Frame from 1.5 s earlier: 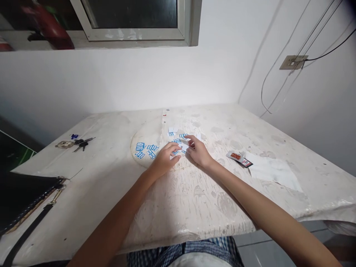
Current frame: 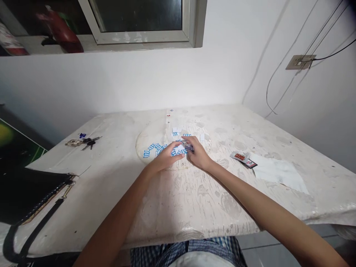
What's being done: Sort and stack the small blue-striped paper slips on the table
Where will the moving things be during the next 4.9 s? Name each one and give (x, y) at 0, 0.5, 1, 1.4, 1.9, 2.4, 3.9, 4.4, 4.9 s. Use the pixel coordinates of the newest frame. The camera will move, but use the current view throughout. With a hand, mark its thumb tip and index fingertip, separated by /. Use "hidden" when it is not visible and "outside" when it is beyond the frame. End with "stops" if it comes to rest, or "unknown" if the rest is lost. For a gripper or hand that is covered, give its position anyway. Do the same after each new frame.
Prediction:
left hand: (183, 153)/(182, 142) (183, 162)/(181, 144) (179, 144)/(176, 136) (168, 137)/(172, 141) (178, 161)/(181, 146) (172, 145)/(178, 141) (171, 140)/(171, 139) (170, 139)/(169, 133) (183, 162)/(181, 144)
right hand: (189, 151)/(182, 138) (185, 162)/(180, 147) (190, 142)/(188, 132) (194, 138)/(190, 134) (184, 163)/(178, 151) (192, 147)/(186, 140) (198, 134)/(193, 133) (198, 137)/(192, 133) (188, 166)/(179, 156)

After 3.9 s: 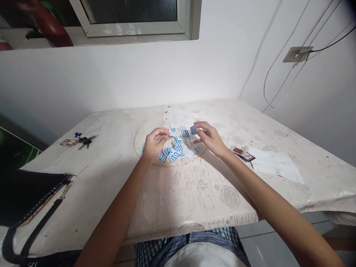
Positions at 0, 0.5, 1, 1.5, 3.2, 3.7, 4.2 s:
left hand: (169, 136)/(169, 135) (167, 135)/(166, 129) (182, 157)/(179, 140) (181, 150)/(182, 141) unknown
right hand: (196, 129)/(191, 129) (196, 132)/(190, 128) (186, 162)/(177, 152) (186, 150)/(178, 148) unknown

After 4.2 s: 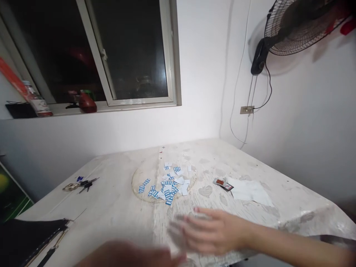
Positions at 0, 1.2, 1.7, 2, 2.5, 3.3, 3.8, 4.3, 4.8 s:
pile of blue-striped paper slips: (168, 190) (168, 190) (167, 192) (165, 190) (171, 188) (171, 185) (171, 185) (165, 174) (165, 174)
small stack of blue-striped slips: hidden hidden hidden hidden hidden hidden hidden (163, 181) (178, 182)
left hand: (159, 231)/(162, 214) (145, 178)/(148, 172) (148, 188)/(150, 182) (153, 182)/(158, 178) (160, 183)/(163, 177) (167, 192)/(169, 185) (165, 188)/(170, 190) (165, 181)/(164, 179) (182, 183)/(178, 185)
right hand: (200, 251)/(185, 248) (166, 171)/(162, 167) (173, 168)/(168, 168) (179, 171)/(174, 162) (183, 182)/(181, 173) (184, 188)/(175, 185) (184, 186)/(179, 186) (178, 175)/(177, 177) (177, 176)/(178, 178)

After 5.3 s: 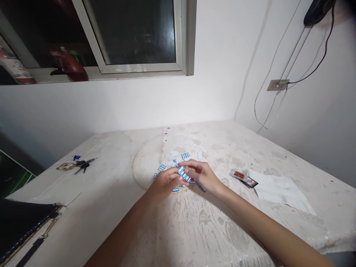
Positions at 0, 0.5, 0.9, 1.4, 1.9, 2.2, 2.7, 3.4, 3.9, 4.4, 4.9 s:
small stack of blue-striped slips: (185, 175) (185, 175) (184, 175) (185, 176) (184, 178) (184, 178) (185, 178) (178, 169) (184, 176) (187, 178) (183, 174)
left hand: (184, 176)/(187, 171) (184, 177)/(188, 173) (184, 177)/(188, 172) (184, 178)/(189, 174) (183, 181)/(188, 177) (186, 180)/(188, 176) (185, 179)/(186, 181) (178, 171)/(177, 169) (185, 178)/(184, 175) (188, 178)/(189, 176) (182, 176)/(181, 175)
right hand: (183, 169)/(178, 167) (184, 171)/(179, 166) (184, 171)/(179, 166) (184, 172)/(179, 166) (184, 174)/(179, 166) (184, 172)/(180, 162) (188, 177)/(183, 165) (200, 184)/(195, 177) (191, 171)/(191, 168) (188, 170)/(185, 169) (191, 165)/(190, 165)

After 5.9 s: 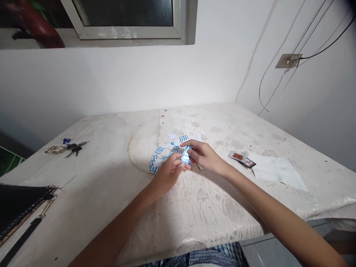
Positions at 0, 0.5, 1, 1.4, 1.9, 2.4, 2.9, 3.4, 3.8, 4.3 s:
small stack of blue-striped slips: (186, 157) (185, 155) (183, 154) (182, 153) (181, 153) (180, 153) (181, 156) (166, 145) (168, 146) (176, 152)
white-backed paper slip: hidden hidden hidden hidden hidden hidden hidden (195, 160) (196, 157) (185, 153)
left hand: (186, 162)/(187, 160) (186, 160)/(185, 158) (185, 159)/(185, 158) (177, 152)/(181, 154) (177, 153)/(181, 152) (176, 151)/(180, 153) (182, 161)/(182, 164) (171, 150)/(169, 154) (174, 151)/(171, 155) (182, 156)/(179, 157)
right hand: (190, 151)/(180, 148) (190, 150)/(179, 148) (187, 148)/(180, 148) (186, 149)/(180, 149) (186, 151)/(181, 149) (185, 151)/(178, 150) (182, 154)/(178, 152) (197, 166)/(196, 158) (199, 163)/(195, 160) (191, 153)/(186, 149)

